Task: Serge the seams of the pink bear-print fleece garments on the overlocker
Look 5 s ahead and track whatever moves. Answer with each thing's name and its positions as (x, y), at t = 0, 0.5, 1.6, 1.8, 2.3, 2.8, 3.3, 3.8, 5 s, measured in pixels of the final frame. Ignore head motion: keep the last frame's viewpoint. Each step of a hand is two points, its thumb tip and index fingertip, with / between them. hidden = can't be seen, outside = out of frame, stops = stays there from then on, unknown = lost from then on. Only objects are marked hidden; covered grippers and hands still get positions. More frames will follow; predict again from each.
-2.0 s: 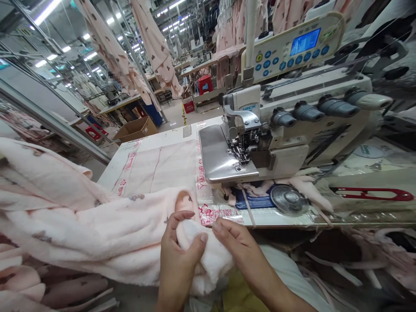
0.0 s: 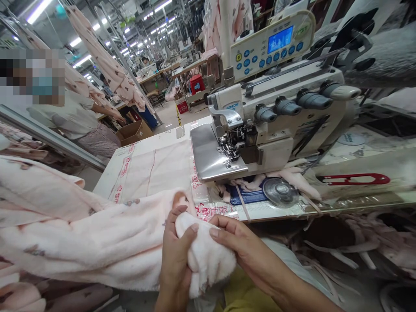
left hand: (196, 222)/(182, 206) (209, 232)/(211, 236) (205, 242)/(205, 238) (205, 244)/(205, 238) (203, 243)/(203, 238) (202, 241)/(198, 236) (207, 233)/(203, 246) (204, 239)/(208, 240) (202, 237)/(194, 229)
right hand: (209, 230)/(212, 235) (209, 239)/(212, 247) (210, 238)/(216, 248) (210, 239)/(215, 248) (209, 239)/(215, 248) (209, 245)/(208, 247) (213, 238)/(215, 234) (212, 233)/(218, 236) (213, 243)/(218, 228)

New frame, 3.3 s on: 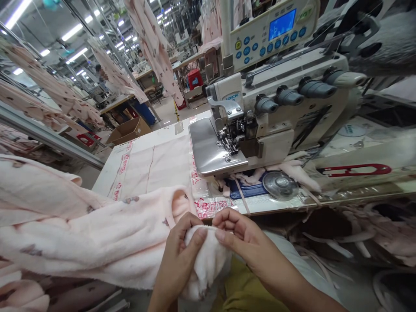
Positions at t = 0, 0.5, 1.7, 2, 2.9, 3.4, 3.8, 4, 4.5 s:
left hand: (207, 227)/(204, 240) (204, 233)/(208, 234) (202, 231)/(194, 224) (199, 228)/(200, 222) (201, 233)/(199, 232) (212, 237)/(214, 240) (215, 244)/(213, 237) (217, 244)/(213, 237) (199, 230)/(191, 221)
right hand: (213, 231)/(215, 228) (213, 227)/(218, 229) (214, 236)/(219, 222) (226, 230)/(224, 218) (214, 230)/(217, 246) (224, 235)/(222, 254) (223, 231)/(225, 251) (223, 229)/(226, 249) (226, 223)/(227, 237)

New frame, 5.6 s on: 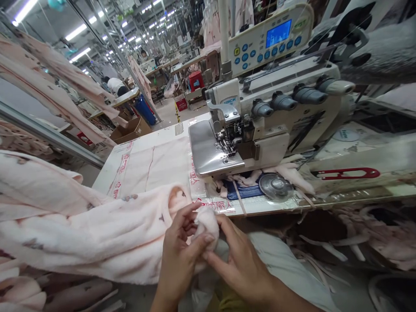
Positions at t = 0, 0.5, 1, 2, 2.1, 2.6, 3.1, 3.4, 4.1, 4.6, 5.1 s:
pink bear-print fleece garment: (104, 232) (102, 232) (101, 231) (93, 235) (93, 236) (95, 237) (98, 236) (99, 234) (107, 230) stops
left hand: (205, 230)/(192, 206) (187, 212)/(186, 210) (212, 247)/(207, 238) (205, 224)/(206, 219) (206, 225)/(206, 221) (206, 225)/(207, 222) (212, 224)/(207, 219) (211, 239)/(201, 207) (215, 246)/(204, 195) stops
right hand: (209, 247)/(206, 228) (217, 241)/(211, 223) (213, 217)/(213, 207) (200, 263)/(195, 260) (201, 264)/(197, 263) (204, 260)/(195, 258) (215, 255)/(208, 248) (220, 219)/(207, 211) (212, 206)/(202, 202) (214, 211)/(204, 205) (214, 219)/(206, 210)

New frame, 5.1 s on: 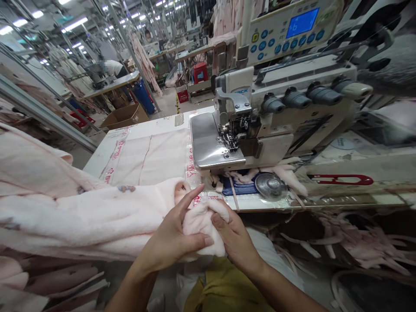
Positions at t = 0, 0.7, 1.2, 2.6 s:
left hand: (210, 238)/(202, 187) (205, 235)/(200, 186) (202, 218)/(205, 199) (202, 241)/(204, 195)
right hand: (210, 211)/(203, 202) (212, 210)/(207, 211) (214, 212)/(202, 205) (215, 206)/(204, 210)

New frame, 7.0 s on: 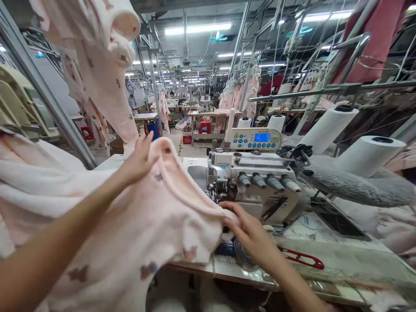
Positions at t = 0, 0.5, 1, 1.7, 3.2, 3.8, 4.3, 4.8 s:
pink bear-print fleece garment: (117, 234) (115, 217) (122, 212) (125, 210) (132, 213) (117, 216) (115, 218) (103, 206)
right hand: (229, 221)/(223, 214) (224, 208)/(226, 218) (228, 202)/(227, 207) (216, 220)/(210, 236) (216, 246)/(214, 248) (231, 244)/(224, 242) (228, 222)/(222, 219) (218, 234)/(214, 224)

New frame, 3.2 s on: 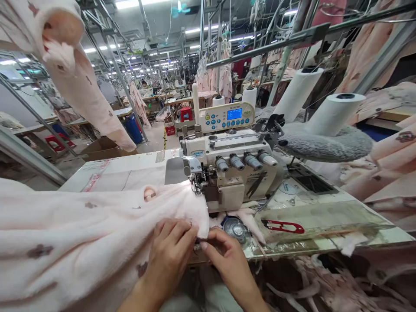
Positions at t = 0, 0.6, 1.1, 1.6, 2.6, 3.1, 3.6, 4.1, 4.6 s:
pink bear-print fleece garment: (91, 238) (78, 244) (84, 242) (75, 228) (55, 262) outside stops
left hand: (192, 239)/(200, 232) (180, 197)/(180, 191) (180, 179)/(179, 178) (173, 160)/(170, 159) (145, 232)/(151, 214) unknown
right hand: (201, 242)/(199, 244) (215, 236)/(207, 237) (209, 214)/(203, 212) (199, 231)/(195, 221) (225, 245)/(224, 227) unknown

